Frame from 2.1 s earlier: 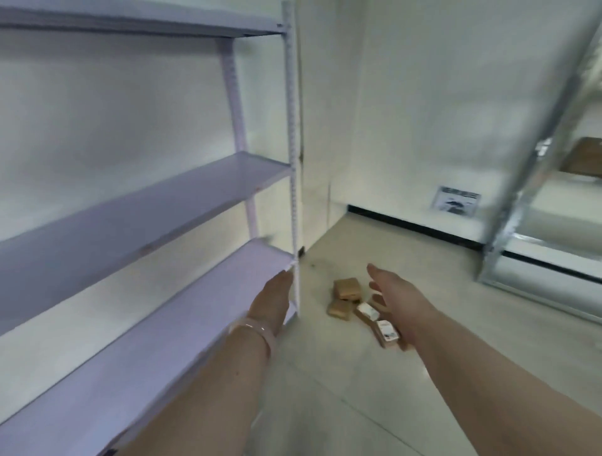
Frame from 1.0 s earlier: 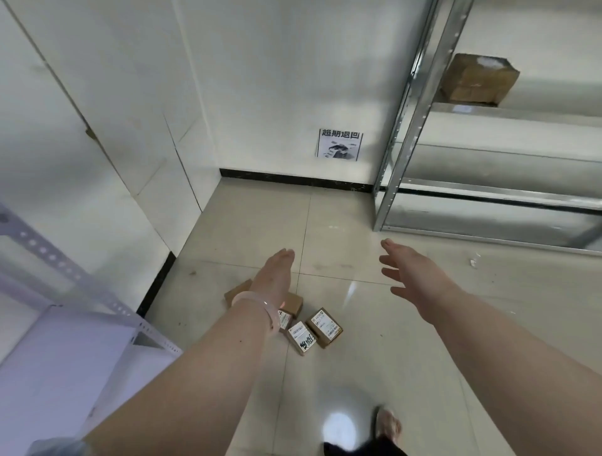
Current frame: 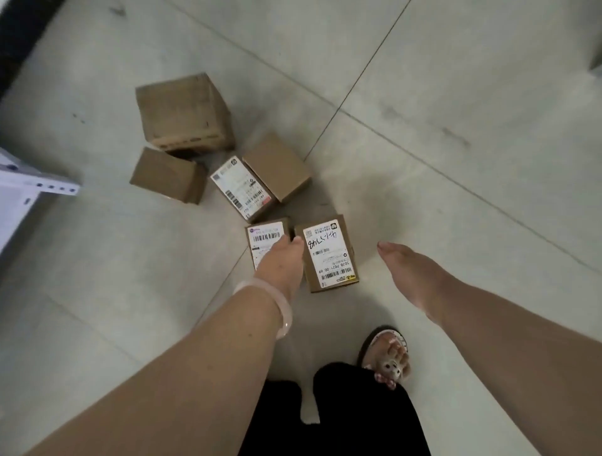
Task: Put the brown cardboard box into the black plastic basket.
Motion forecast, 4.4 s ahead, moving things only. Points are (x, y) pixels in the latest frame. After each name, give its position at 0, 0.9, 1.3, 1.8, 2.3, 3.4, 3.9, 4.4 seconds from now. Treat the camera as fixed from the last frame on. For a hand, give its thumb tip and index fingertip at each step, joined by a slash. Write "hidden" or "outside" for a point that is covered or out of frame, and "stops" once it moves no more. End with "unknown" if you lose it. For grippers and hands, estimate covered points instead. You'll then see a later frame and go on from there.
cardboard box with yellow-cornered label: (327, 254) (328, 241) outside hidden hidden hidden hidden hidden
left hand: (299, 247)/(292, 239) (310, 235)/(304, 225) outside unknown
right hand: (380, 246)/(374, 240) (366, 219)/(340, 231) unknown

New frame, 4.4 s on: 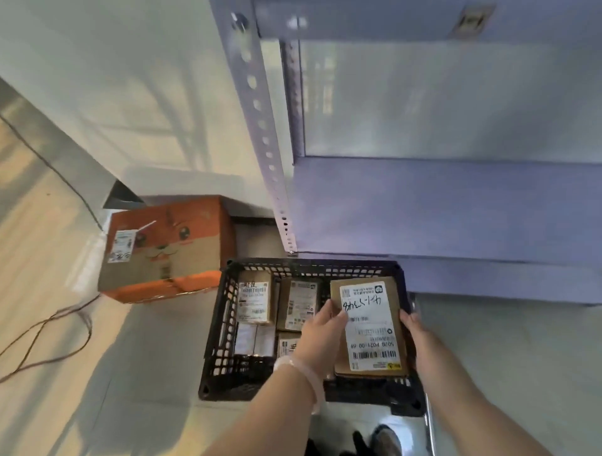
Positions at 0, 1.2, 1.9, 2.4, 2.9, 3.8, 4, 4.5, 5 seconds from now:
cardboard box with yellow-cornered label: (369, 326) (342, 306) (347, 319) stops
left hand: (345, 315)/(353, 305) (341, 301)/(324, 293) (435, 258)/(424, 236) unknown
right hand: (408, 309)/(379, 317) (364, 298)/(351, 301) (507, 276)/(490, 269) unknown

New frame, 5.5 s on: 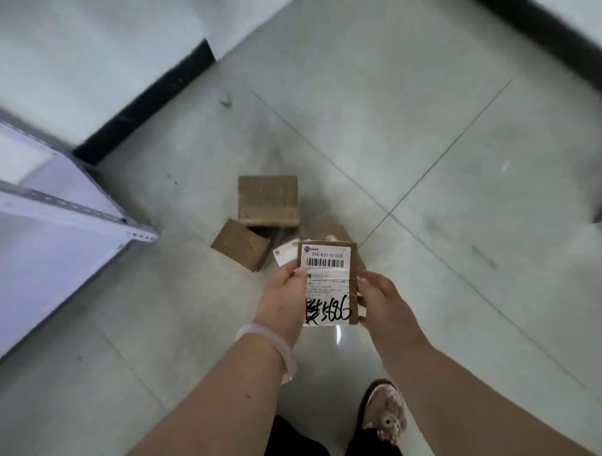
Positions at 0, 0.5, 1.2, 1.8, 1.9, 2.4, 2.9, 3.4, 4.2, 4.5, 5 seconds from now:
small cardboard box marked 5686: (327, 283) hidden hidden hidden hidden hidden hidden hidden outside outside outside

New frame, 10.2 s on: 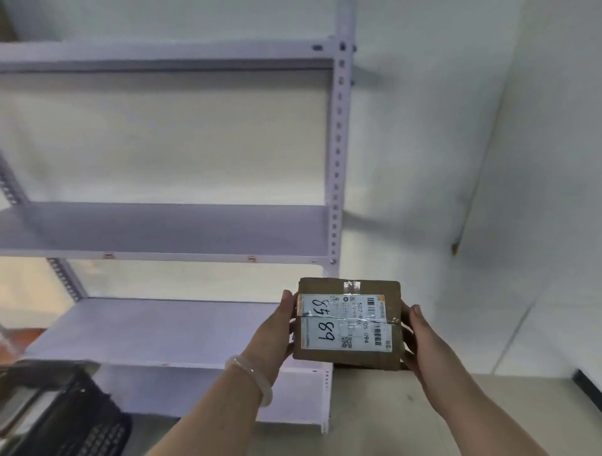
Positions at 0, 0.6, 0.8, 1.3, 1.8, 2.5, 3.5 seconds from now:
larger cardboard box marked 8589: (348, 322) (95, 366) (15, 391) outside outside outside (2, 441)
left hand: (289, 290)/(319, 304) (52, 333)/(90, 348) outside/(21, 366) outside outside outside outside
right hand: (410, 306)/(384, 297) (153, 352)/(137, 348) (83, 369)/(89, 360) outside outside outside (4, 430)/(17, 428)

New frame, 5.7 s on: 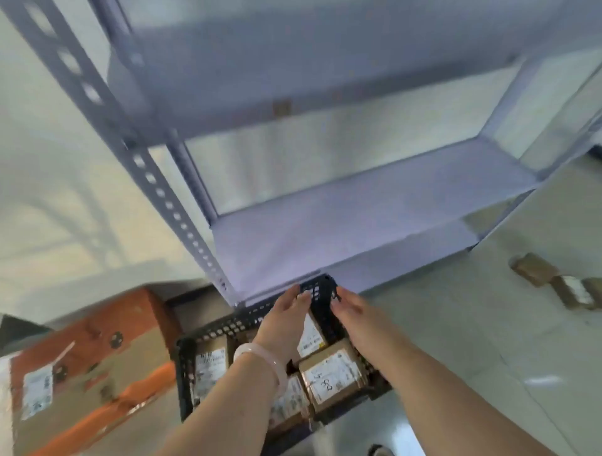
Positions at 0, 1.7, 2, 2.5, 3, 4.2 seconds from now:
small cardboard box with red-cornered label: (573, 291) (573, 291) (573, 291) (573, 291) (572, 291) (601, 227)
right hand: (331, 295)/(331, 281) outside outside outside (601, 281)/(591, 279) outside

